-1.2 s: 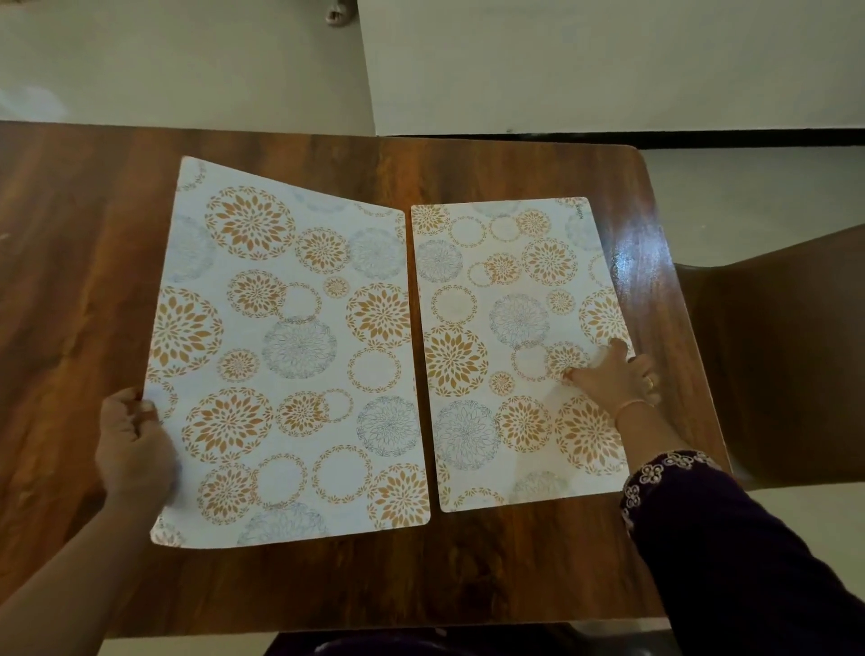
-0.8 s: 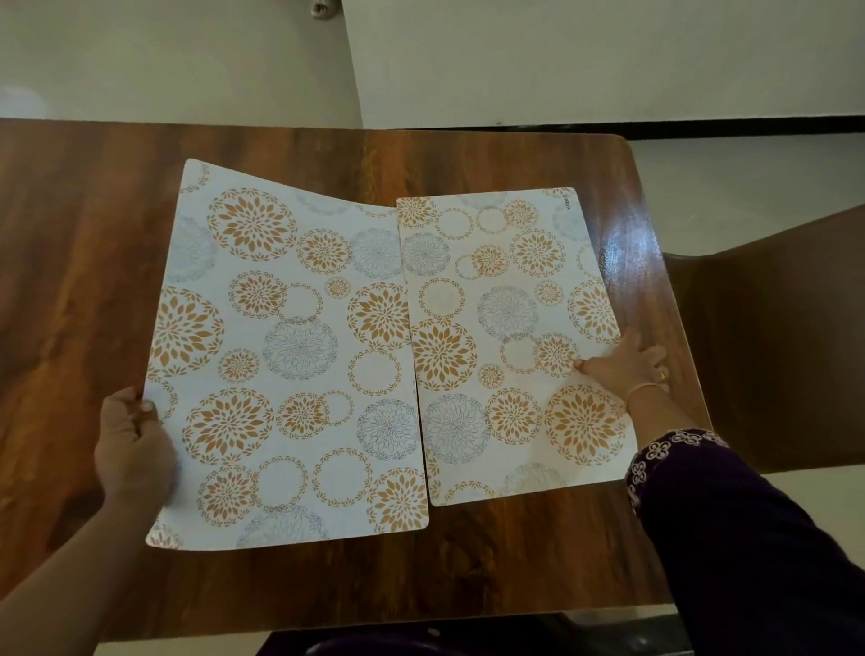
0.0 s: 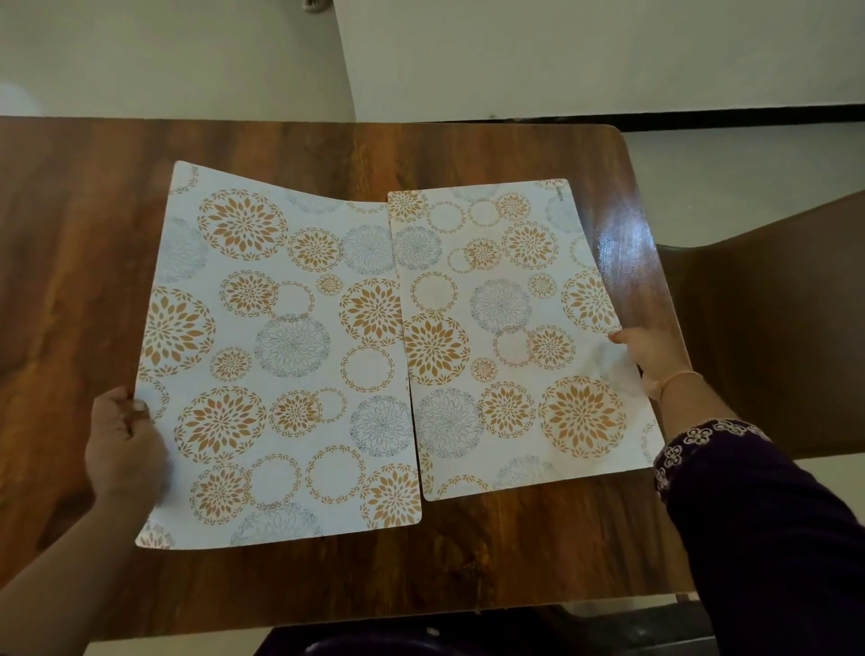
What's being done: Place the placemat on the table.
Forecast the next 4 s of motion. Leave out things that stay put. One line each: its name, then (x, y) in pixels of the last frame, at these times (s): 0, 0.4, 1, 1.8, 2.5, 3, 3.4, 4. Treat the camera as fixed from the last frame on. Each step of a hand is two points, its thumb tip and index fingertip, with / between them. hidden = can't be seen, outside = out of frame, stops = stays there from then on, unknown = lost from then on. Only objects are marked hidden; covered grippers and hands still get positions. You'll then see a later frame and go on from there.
white placemat with gold and grey floral circles: (506, 329) (528, 319) stops
white placemat with gold and grey floral circles: (283, 357) (289, 353) (295, 346) (293, 340) (287, 356) (292, 407) (205, 445) outside
left hand: (133, 404)/(130, 392) (137, 400)/(133, 386) (140, 389)/(137, 375) (134, 396)/(130, 382) (127, 420)/(124, 403) (122, 477)/(125, 463) (12, 520)/(29, 511) outside
right hand: (601, 340)/(613, 349) (635, 346)/(635, 346) (636, 341)/(644, 338) (442, 434)/(464, 375) (433, 432)/(466, 377) (427, 381)/(409, 385) (336, 417)/(319, 399) (109, 443)/(100, 417)

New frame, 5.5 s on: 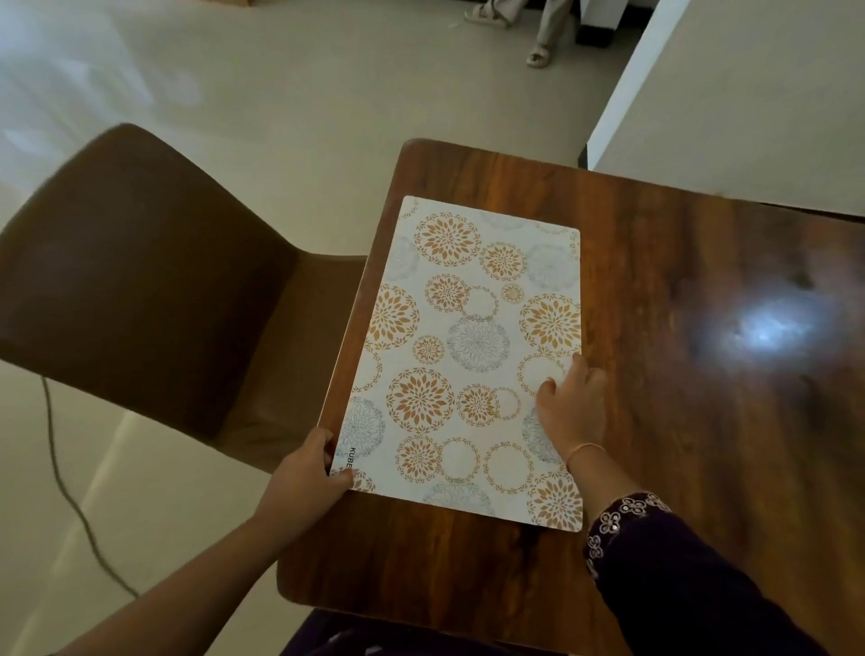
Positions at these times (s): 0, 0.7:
right hand: (551, 381)/(576, 356) (500, 403)/(542, 369)

